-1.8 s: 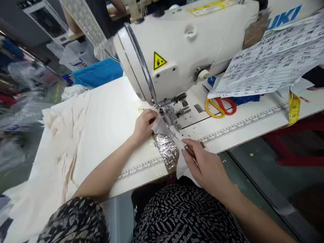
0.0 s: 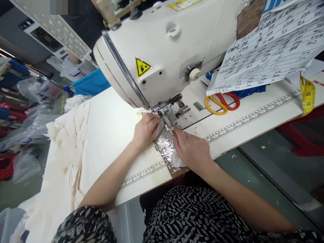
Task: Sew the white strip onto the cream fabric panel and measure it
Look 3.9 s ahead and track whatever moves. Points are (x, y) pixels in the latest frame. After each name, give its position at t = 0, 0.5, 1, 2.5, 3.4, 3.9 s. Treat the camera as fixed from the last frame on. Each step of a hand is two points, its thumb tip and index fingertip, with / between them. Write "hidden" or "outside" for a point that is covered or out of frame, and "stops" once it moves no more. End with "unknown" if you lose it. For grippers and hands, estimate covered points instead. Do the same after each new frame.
wooden-handled awl: (173, 132) (212, 182) (214, 179) (201, 158) (190, 150) (181, 139)
cream fabric panel: (168, 138) (188, 162) (190, 159) (183, 155) (174, 152) (171, 148)
left hand: (161, 122)/(161, 124) (162, 128)/(165, 125) (162, 134)/(167, 124) (156, 128)/(166, 123) stops
right hand: (176, 136)/(175, 130) (207, 186)/(198, 181) (207, 182)/(199, 175) (194, 160)/(189, 156) (184, 152)/(179, 148) (178, 142)/(173, 139)

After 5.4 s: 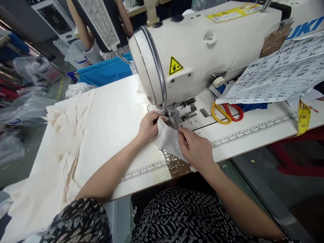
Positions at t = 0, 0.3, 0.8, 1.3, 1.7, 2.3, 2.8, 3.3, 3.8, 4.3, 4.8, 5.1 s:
wooden-handled awl: (180, 132) (179, 132) (179, 132) (176, 131) (175, 129) (201, 169) (197, 163) (193, 158) (189, 153) (183, 145) stops
cream fabric panel: (169, 138) (168, 138) (168, 138) (167, 137) (166, 136) (178, 154) (180, 154) (180, 153) (180, 149) (175, 142) (170, 139) (174, 139)
left hand: (165, 118)/(166, 120) (164, 118)/(166, 120) (164, 118)/(165, 120) (163, 119)/(164, 119) (160, 119)/(161, 121) (165, 130)/(169, 126) (168, 133)/(172, 123) (170, 137)/(171, 124) (173, 141)/(174, 129) (169, 136)/(171, 124) (162, 128)/(167, 119) (172, 136)/(171, 127)
right hand: (181, 134)/(177, 129) (179, 133)/(176, 128) (180, 133)/(176, 128) (179, 133)/(176, 127) (178, 133)/(176, 128) (200, 171)/(194, 167) (200, 166)/(193, 160) (198, 161)/(191, 155) (195, 157)/(188, 152) (187, 149)/(182, 146) (183, 147)/(180, 145) (181, 148)/(179, 147)

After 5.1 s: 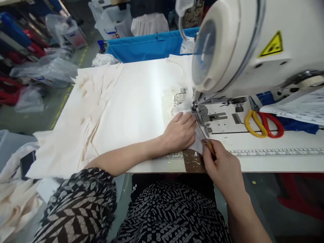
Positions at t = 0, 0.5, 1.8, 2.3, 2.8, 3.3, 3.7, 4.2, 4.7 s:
wooden-handled awl: (209, 145) (220, 153) (236, 157) (215, 155) (206, 151) (199, 147) (193, 145) (193, 153) (187, 140)
cream fabric panel: (197, 135) (199, 132) (184, 107) (182, 103) (181, 100) (181, 97) (180, 95) (179, 82) (179, 82)
cream fabric panel: hidden hidden hidden hidden hidden hidden hidden (72, 143) (84, 140)
narrow white strip: hidden (208, 149) (210, 157) (204, 136) hidden hidden hidden (200, 137) hidden
left hand: (196, 132)/(196, 122) (198, 136)/(198, 124) (198, 140)/(198, 125) (196, 131)/(197, 119) (191, 126)/(194, 119) (190, 124)/(194, 117) (185, 121)/(189, 117) (88, 144)/(84, 137) (82, 144)/(89, 140)
right hand: (206, 146)/(201, 145) (215, 153)/(211, 149) (229, 157)/(226, 150) (208, 149)/(202, 143) (197, 139)/(194, 132) (195, 137)/(193, 130) (195, 148)/(191, 137) (192, 160)/(190, 147) (179, 146)/(174, 136)

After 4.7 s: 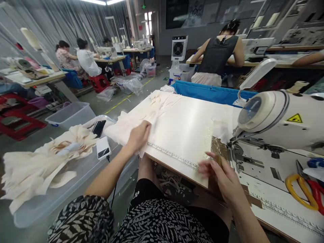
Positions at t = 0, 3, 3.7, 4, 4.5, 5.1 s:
wooden-handled awl: (218, 162) outside (264, 235) (250, 223) (246, 220) (244, 217)
cream fabric panel: (149, 125) (237, 188) (236, 182) (233, 180) (229, 180) (227, 177)
narrow white strip: hidden (244, 189) (240, 183) (238, 183) stops
left hand: (147, 126)/(149, 127) (226, 161)/(228, 156) (226, 162)/(228, 157) (226, 161)/(229, 154) (223, 157)/(228, 154) (224, 157)/(228, 152)
right hand: (210, 161)/(206, 155) outside (251, 225)/(239, 213) (239, 215)/(230, 205) (236, 209)/(226, 206) (236, 208)/(227, 202)

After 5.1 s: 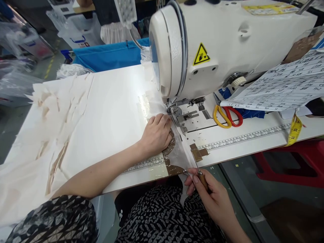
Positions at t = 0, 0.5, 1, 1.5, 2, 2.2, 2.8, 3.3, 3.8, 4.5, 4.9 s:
wooden-handled awl: (201, 178) (199, 171) (197, 171) (194, 179) (184, 132) (178, 129) (176, 127) (176, 127) (188, 151) (204, 181) (205, 173)
cream fabric panel: (179, 148) (178, 144) (176, 143) (173, 155) (171, 127) (170, 128) (169, 128) (169, 128) (178, 141) (187, 158) (188, 157)
narrow white strip: (188, 151) (187, 149) (191, 151) (191, 151) hidden hidden hidden hidden (184, 136) (187, 147) (186, 142)
left hand: (169, 130)/(171, 121) (170, 134)/(173, 125) (166, 128)/(173, 119) (160, 120)/(167, 121) (165, 118)/(166, 119) (166, 116)/(166, 119) (164, 118)/(165, 117) (164, 116)/(164, 117) (166, 122)/(169, 123) (165, 132)/(173, 123) (162, 127)/(171, 120)
right hand: (194, 176)/(187, 173) (191, 169)/(186, 167) (193, 171)/(183, 163) (190, 180)/(172, 173) (186, 139)/(182, 131) (182, 135)/(178, 128) (180, 133)/(177, 127) (180, 133)/(177, 127) (189, 149)/(182, 144) (199, 181)/(191, 174) (199, 173)/(191, 169)

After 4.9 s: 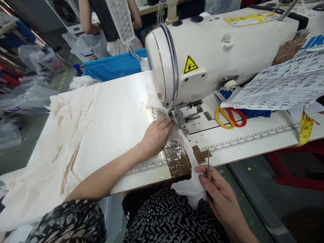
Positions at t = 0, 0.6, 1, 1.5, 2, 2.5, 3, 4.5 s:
wooden-handled awl: (209, 175) (202, 175) (200, 167) (194, 156) (185, 144) (185, 149) (185, 151) (180, 133)
cream fabric panel: (190, 159) (187, 160) (186, 160) (182, 155) (175, 149) (173, 148) (173, 147) (169, 137)
left hand: (164, 130)/(173, 123) (163, 129)/(172, 123) (166, 127)/(175, 126) (165, 127)/(174, 126) (166, 127)/(173, 125) (168, 127)/(171, 123) (168, 121)/(171, 121) (164, 121)/(165, 122)
right hand: (201, 175)/(194, 172) (196, 174)/(190, 168) (194, 166)/(189, 159) (190, 156)/(186, 150) (185, 147)/(181, 141) (181, 148)/(175, 141) (182, 153)/(178, 143) (183, 137)/(179, 130)

